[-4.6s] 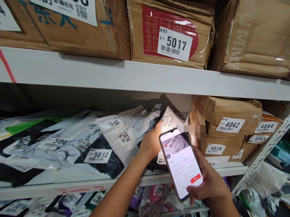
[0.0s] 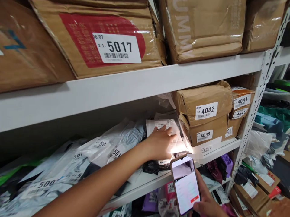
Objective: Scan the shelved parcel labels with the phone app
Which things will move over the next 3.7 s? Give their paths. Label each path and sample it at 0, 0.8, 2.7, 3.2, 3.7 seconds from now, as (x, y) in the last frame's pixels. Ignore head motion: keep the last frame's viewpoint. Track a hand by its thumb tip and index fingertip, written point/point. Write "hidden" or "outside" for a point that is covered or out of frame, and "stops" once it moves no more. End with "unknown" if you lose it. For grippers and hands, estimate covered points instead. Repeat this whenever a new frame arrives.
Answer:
smartphone: (185, 184) (185, 184) (207, 190) (215, 198) (223, 205)
white mailer bag with orange logo: hidden (166, 140) (162, 137) (162, 137) hidden
right hand: (194, 209)/(185, 168) (195, 210)/(186, 167) (210, 202)/(191, 176) unknown

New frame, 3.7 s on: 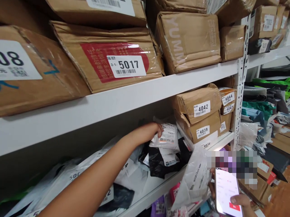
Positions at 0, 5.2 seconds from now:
smartphone: (228, 190) (179, 193)
right hand: (232, 203)/(212, 182) outside/(179, 168)

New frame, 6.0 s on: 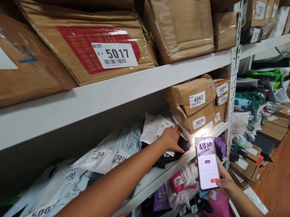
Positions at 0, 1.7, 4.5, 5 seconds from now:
smartphone: (208, 164) (180, 161) (191, 177) (193, 192)
small black wrapped parcel with white label: hidden (152, 114) (127, 169) outside
left hand: (182, 152)/(179, 132) (154, 113)/(155, 115) (113, 160)/(127, 157) outside/(136, 198)
right hand: (215, 183)/(208, 149) (178, 174)/(175, 161) (189, 194)/(185, 173) unknown

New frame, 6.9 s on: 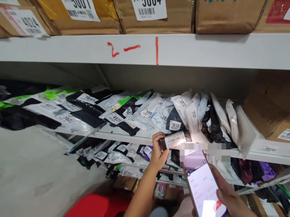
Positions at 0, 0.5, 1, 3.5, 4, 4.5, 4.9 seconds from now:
smartphone: (203, 184) (189, 185) (187, 184) outside outside outside (172, 206)
small black wrapped parcel with white label: (176, 140) (175, 139) (175, 138) hidden hidden (123, 165) (126, 160)
right hand: (217, 193)/(199, 165) outside/(184, 170) (211, 213)/(184, 170) outside/(152, 192) outside/(151, 189) outside/(156, 188) outside/(169, 182)

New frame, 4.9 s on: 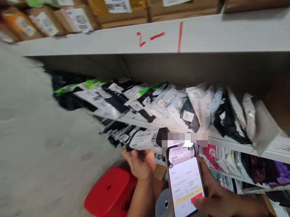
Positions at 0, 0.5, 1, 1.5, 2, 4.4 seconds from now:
smartphone: (185, 179) (237, 164) outside (259, 158) (261, 160) (259, 135)
small black wrapped parcel with white label: (146, 139) (200, 106) (281, 111) (262, 119) (287, 133) hidden
left hand: (133, 149)/(131, 147) (187, 114)/(183, 102) (269, 127)/(272, 104) (248, 130)/(256, 109) (271, 144)/outside (252, 106)/(250, 94)
right hand: (194, 211)/(182, 162) (244, 193)/(236, 149) outside (258, 165)/(247, 141) (258, 165)/(249, 146) (241, 134)/(247, 127)

